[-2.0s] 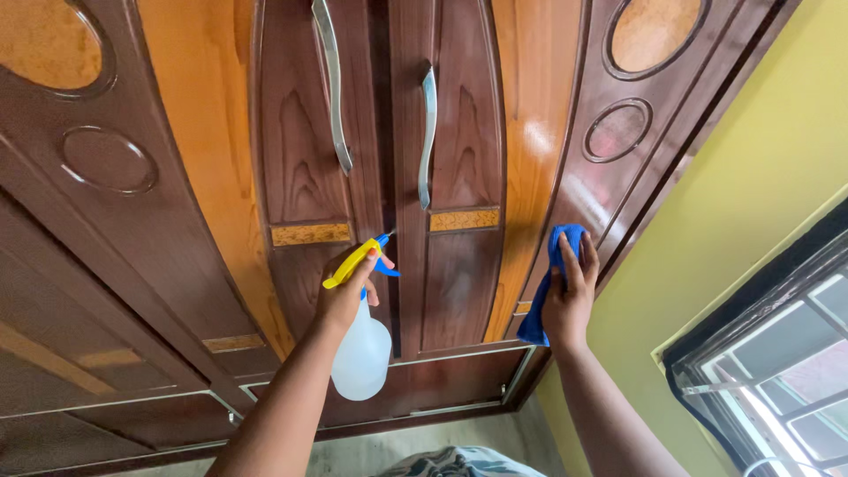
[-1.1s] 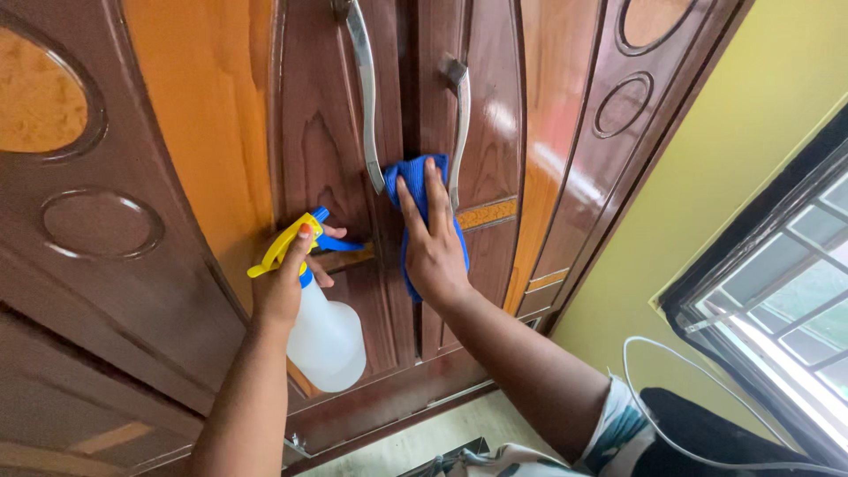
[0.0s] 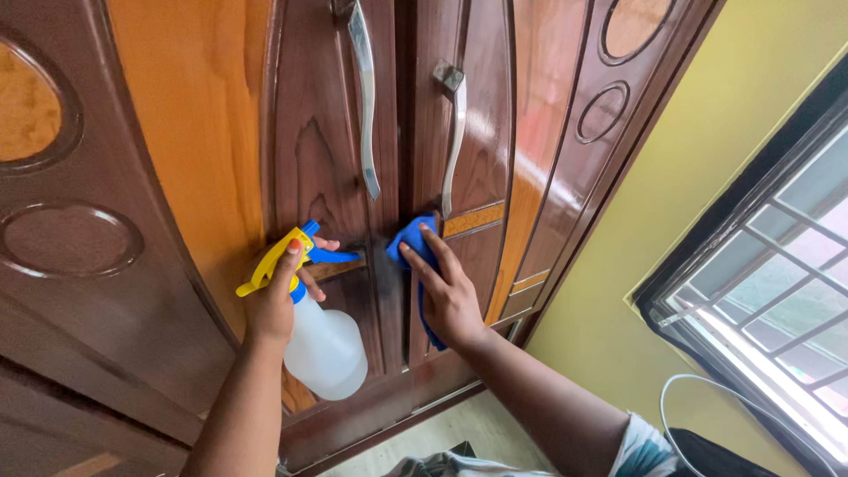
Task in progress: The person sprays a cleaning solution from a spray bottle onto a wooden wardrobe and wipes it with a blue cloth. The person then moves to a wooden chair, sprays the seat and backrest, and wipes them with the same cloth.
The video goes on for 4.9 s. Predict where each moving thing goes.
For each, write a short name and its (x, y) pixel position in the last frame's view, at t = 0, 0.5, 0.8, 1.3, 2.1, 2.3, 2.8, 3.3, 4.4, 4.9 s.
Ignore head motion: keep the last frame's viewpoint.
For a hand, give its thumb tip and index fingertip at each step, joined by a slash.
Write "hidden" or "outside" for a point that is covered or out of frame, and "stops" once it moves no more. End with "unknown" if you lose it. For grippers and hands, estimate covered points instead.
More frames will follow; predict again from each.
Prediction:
white spray bottle with yellow and blue trigger head: (315, 326) (318, 327) (313, 325) (336, 330) (332, 336) (331, 337) (392, 323) (433, 320) (371, 386) (308, 350)
blue cloth: (416, 254) (433, 261) (500, 239) (471, 262) (441, 291) (444, 317) (450, 372) (447, 413) (562, 328) (434, 272)
left hand: (292, 242)/(320, 239) (298, 244)/(327, 246) (290, 239)/(318, 242) (311, 248)/(335, 250) (314, 254)/(339, 255) (312, 255)/(335, 256) (364, 242)/(388, 232) (440, 287)/(430, 230) (404, 345)/(410, 317) (326, 313)/(333, 293)
right hand: (428, 273)/(403, 246) (444, 293)/(413, 263) (506, 265)/(492, 231) (484, 288)/(463, 253) (450, 304)/(434, 268) (456, 330)/(432, 299) (456, 345)/(458, 319) (421, 353)/(415, 323) (571, 303)/(579, 276) (445, 284)/(426, 255)

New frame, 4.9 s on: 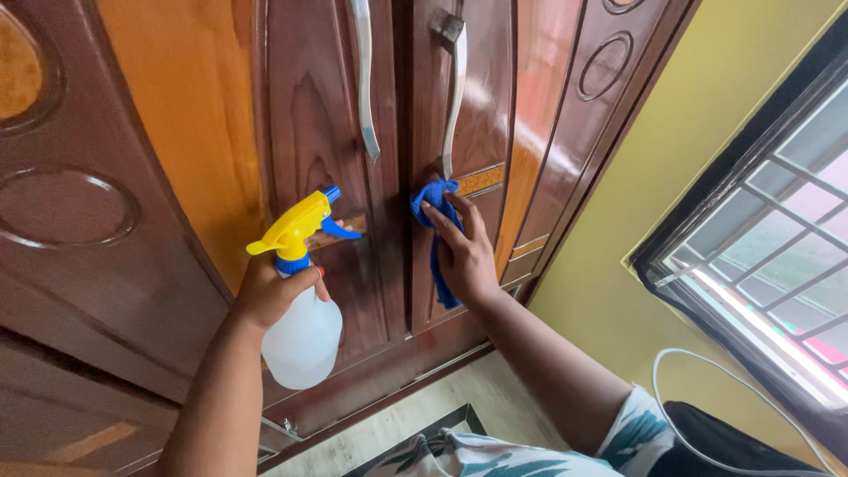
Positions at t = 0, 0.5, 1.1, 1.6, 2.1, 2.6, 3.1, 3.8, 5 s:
white spray bottle with yellow and blue trigger head: (301, 307) (289, 306) (289, 307) (278, 302) (247, 275) (243, 267) (235, 274) (249, 276) (264, 303)
blue cloth: (435, 225) (427, 287) (407, 241) (397, 277) (441, 252) (389, 206) (391, 266) (454, 249) (486, 252)
left hand: (318, 269)/(325, 247) (303, 266)/(313, 238) (298, 265)/(304, 234) (285, 263)/(297, 242) (252, 234)/(264, 220) (248, 220)/(256, 209) (238, 229)/(244, 213) (253, 232)/(259, 236) (270, 262)/(275, 257)
right hand: (446, 238)/(426, 207) (439, 298)/(422, 272) (420, 226)/(451, 195) (407, 269)/(445, 239) (456, 239)/(496, 222) (397, 235)/(385, 197) (403, 289)/(384, 264) (464, 247)/(492, 217) (499, 245)/(530, 219)

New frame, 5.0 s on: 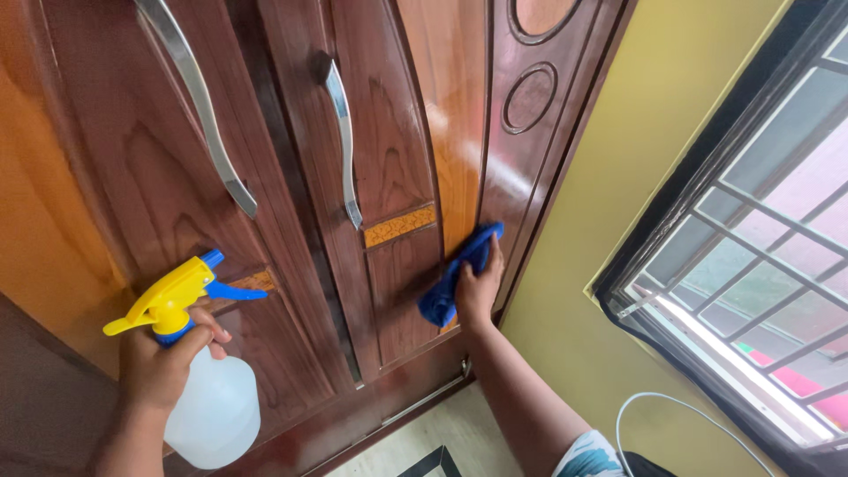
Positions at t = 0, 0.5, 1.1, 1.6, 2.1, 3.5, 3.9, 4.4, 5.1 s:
white spray bottle with yellow and blue trigger head: (204, 375) (196, 385) (206, 391) (202, 419) (188, 460) (182, 423) (166, 393) (220, 441) (309, 400)
blue cloth: (454, 276) (460, 181) (481, 263) (494, 133) (531, 187) (415, 347) (435, 360) (482, 346) (412, 472)
left hand: (207, 328)/(213, 321) (197, 350)/(201, 340) (209, 359)/(213, 352) (203, 394)/(200, 386) (188, 440)/(186, 430) (182, 378)/(189, 383) (164, 343)/(176, 332) (239, 384)/(246, 333) (274, 331)/(272, 294)
right hand: (467, 266)/(494, 235) (465, 166)/(494, 136) (521, 237)/(539, 233) (511, 115)/(532, 77) (562, 163)/(579, 145) (435, 319)/(452, 301) (436, 329)/(442, 304) (487, 319)/(497, 297) (351, 420)/(342, 383)

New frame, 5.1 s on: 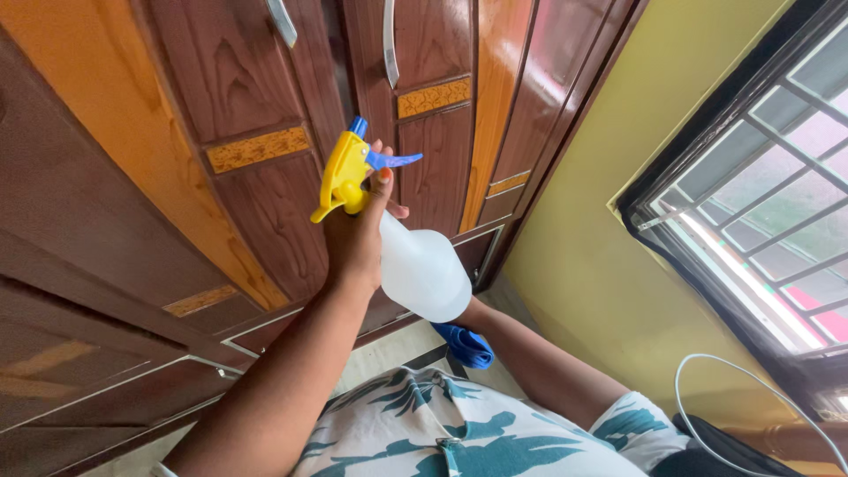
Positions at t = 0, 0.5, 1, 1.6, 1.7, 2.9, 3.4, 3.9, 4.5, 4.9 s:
white spray bottle with yellow and blue trigger head: (404, 249) (415, 271) (325, 314) (323, 338) (323, 336) (187, 221) (201, 217) (211, 216) (220, 223) (223, 230)
blue cloth: (465, 344) (469, 348) (523, 297) (528, 290) (528, 290) (361, 208) (367, 226) (384, 264) (404, 141) (400, 208)
left hand: (385, 172)/(372, 145) (417, 231)/(417, 191) (358, 265)/(367, 235) (361, 276)/(362, 261) (362, 273)/(362, 260) (208, 178)/(231, 145) (220, 183)/(242, 151) (221, 180)/(245, 157) (229, 188)/(252, 161) (230, 200)/(250, 169)
right hand: (412, 294)/(404, 261) (415, 299)/(406, 282) (506, 271)/(503, 250) (513, 264)/(510, 244) (513, 267)/(509, 246) (375, 223)/(351, 180) (380, 236)/(362, 196) (389, 240)/(377, 212) (418, 163)/(398, 116) (408, 223)/(393, 193)

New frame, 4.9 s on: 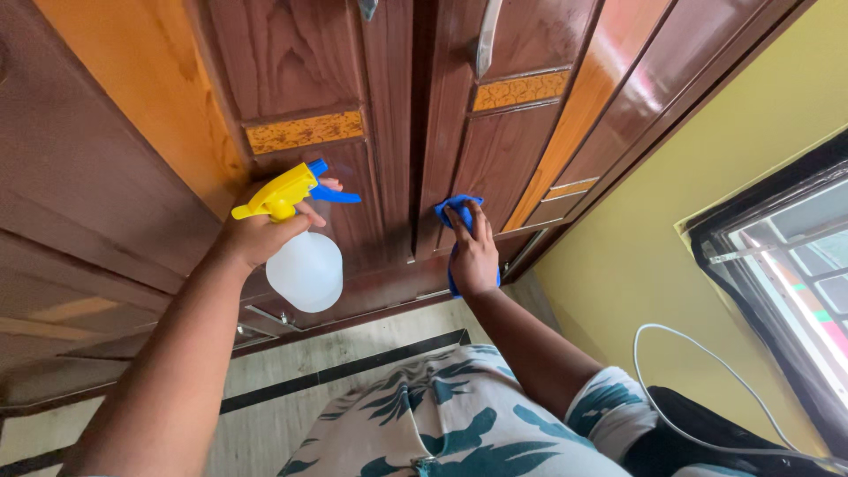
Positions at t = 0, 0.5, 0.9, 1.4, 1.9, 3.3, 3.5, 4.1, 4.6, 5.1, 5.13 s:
white spray bottle with yellow and blue trigger head: (301, 248) (305, 254) (312, 253) (316, 258) (322, 264) (321, 274) (317, 275) (318, 279) (316, 286) stops
blue cloth: (456, 223) (485, 216) (448, 184) (440, 242) (448, 201) (510, 158) (507, 196) (483, 225) (521, 248) (506, 278) (510, 278)
left hand: (307, 220)/(326, 191) (307, 224)/(325, 199) (315, 226)/(332, 197) (320, 237)/(322, 235) (324, 243)/(330, 238) (319, 252)/(330, 247) (314, 258)/(321, 257) (318, 259)/(324, 256) (313, 267)/(320, 263) (320, 268)/(329, 267) (319, 270)/(327, 266)
right hand: (463, 238)/(449, 209) (499, 232)/(480, 195) (459, 172)/(500, 134) (457, 229)/(464, 224) (461, 190)/(508, 158) (529, 142)/(564, 117) (536, 177)/(563, 156) (513, 203)/(535, 186) (547, 224)/(551, 210) (522, 249)/(527, 231) (527, 247)/(532, 229)

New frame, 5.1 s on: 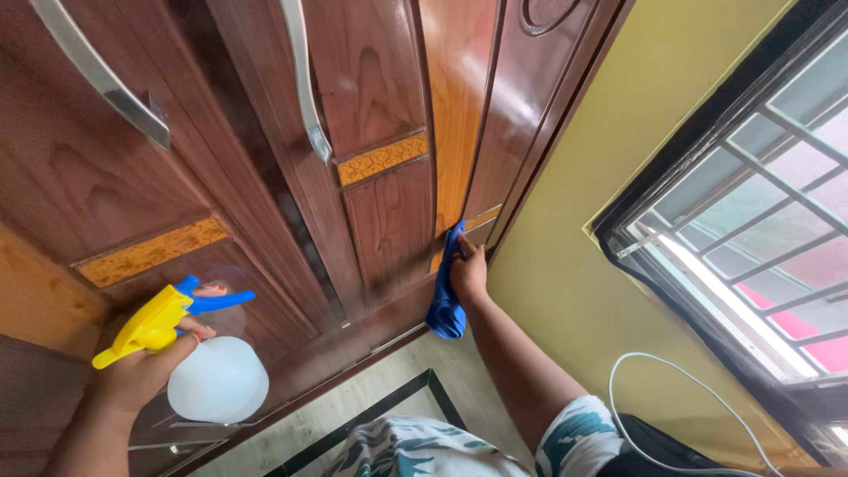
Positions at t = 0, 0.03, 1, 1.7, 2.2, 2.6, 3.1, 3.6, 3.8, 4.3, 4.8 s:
white spray bottle with yellow and blue trigger head: (203, 359) (203, 359) (197, 374) (190, 372) (179, 375) (165, 377) (155, 392) (152, 391) (154, 391) (135, 395) (73, 429)
blue cloth: (447, 289) (450, 289) (496, 205) (452, 257) (453, 263) (420, 292) (481, 186) (446, 252) (421, 269) (351, 337) (435, 338)
left hand: (195, 338)/(206, 334) (196, 338)/(206, 333) (188, 361)/(201, 354) (175, 362)/(192, 343) (166, 364)/(177, 358) (151, 365)/(164, 356) (138, 383)/(151, 371) (143, 384)/(154, 374) (145, 378)/(157, 368) (131, 372)/(142, 367) (71, 387)/(91, 342)
right hand: (460, 256)/(463, 235) (464, 253)/(468, 233) (545, 171)/(565, 164) (489, 227)/(499, 221) (476, 227)/(490, 217) (440, 258)/(447, 238) (518, 157)/(540, 139) (481, 223)/(491, 214) (455, 241)/(470, 230) (367, 297)/(380, 282) (446, 294)/(441, 266)

